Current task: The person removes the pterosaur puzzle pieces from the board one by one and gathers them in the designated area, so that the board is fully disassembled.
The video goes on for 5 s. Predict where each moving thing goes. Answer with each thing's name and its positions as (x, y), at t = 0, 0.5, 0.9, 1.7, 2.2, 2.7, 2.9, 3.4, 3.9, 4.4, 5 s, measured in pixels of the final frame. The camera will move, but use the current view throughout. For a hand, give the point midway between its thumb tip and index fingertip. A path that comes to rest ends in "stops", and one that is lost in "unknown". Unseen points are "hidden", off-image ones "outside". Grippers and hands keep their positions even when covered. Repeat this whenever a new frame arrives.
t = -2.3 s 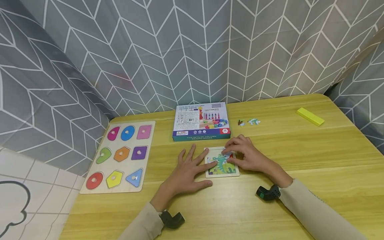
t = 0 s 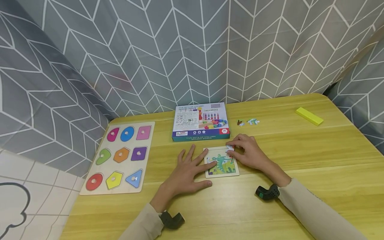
white and pale blue puzzle piece with red mark: (230, 149) (229, 149) (232, 149) (248, 136) (266, 127) (268, 126) (268, 125) (266, 123) stops
right hand: (225, 150) (225, 151) (227, 151) (245, 137) (263, 127) (265, 126) (266, 124) (265, 123) (265, 121) (266, 119) (267, 119)

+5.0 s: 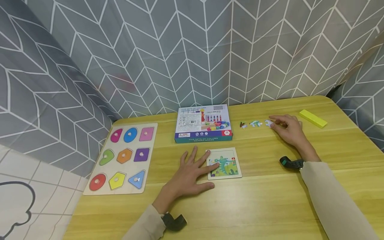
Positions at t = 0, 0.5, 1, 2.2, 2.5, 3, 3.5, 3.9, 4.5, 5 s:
right hand: (270, 121) (270, 122) (269, 123) (253, 128) (248, 131) (234, 141) (227, 147) (218, 156) (216, 159) (215, 160)

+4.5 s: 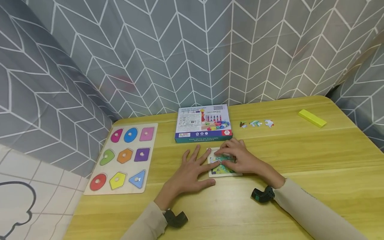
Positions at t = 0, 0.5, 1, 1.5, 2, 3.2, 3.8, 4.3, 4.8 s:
pale blue and green puzzle piece: (214, 159) (214, 158) (214, 160) (215, 160) (215, 160) (216, 160) (215, 161) (216, 160) (222, 152)
right hand: (216, 159) (216, 160) (216, 160) (216, 160) (216, 160) (216, 159) (214, 160) (216, 157) (223, 149)

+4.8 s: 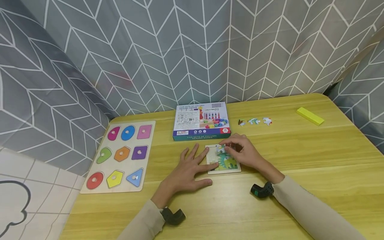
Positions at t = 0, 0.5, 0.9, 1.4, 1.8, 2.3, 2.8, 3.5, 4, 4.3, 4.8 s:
pale blue and green puzzle piece: (221, 150) (235, 140) (242, 135) (243, 134) stops
right hand: (221, 147) (236, 138) (243, 133) (245, 131) (243, 134) (243, 132) (243, 132) (243, 131) (244, 130) (244, 130) (239, 133)

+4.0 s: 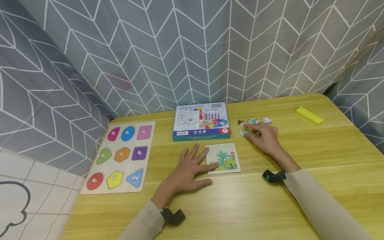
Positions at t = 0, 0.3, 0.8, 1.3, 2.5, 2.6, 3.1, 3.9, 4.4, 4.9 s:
right hand: (243, 130) (244, 130) (239, 134) (230, 143) (221, 154) (221, 154) (221, 154) (220, 154) (218, 156) (218, 157)

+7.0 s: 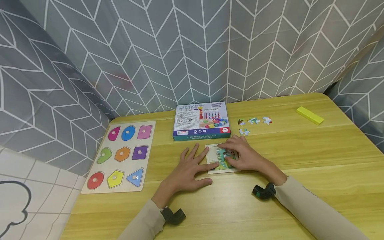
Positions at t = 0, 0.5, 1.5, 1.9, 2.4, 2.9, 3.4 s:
teal green puzzle piece: (223, 155) (230, 150) (257, 134) stops
right hand: (220, 153) (229, 149) (257, 133) stops

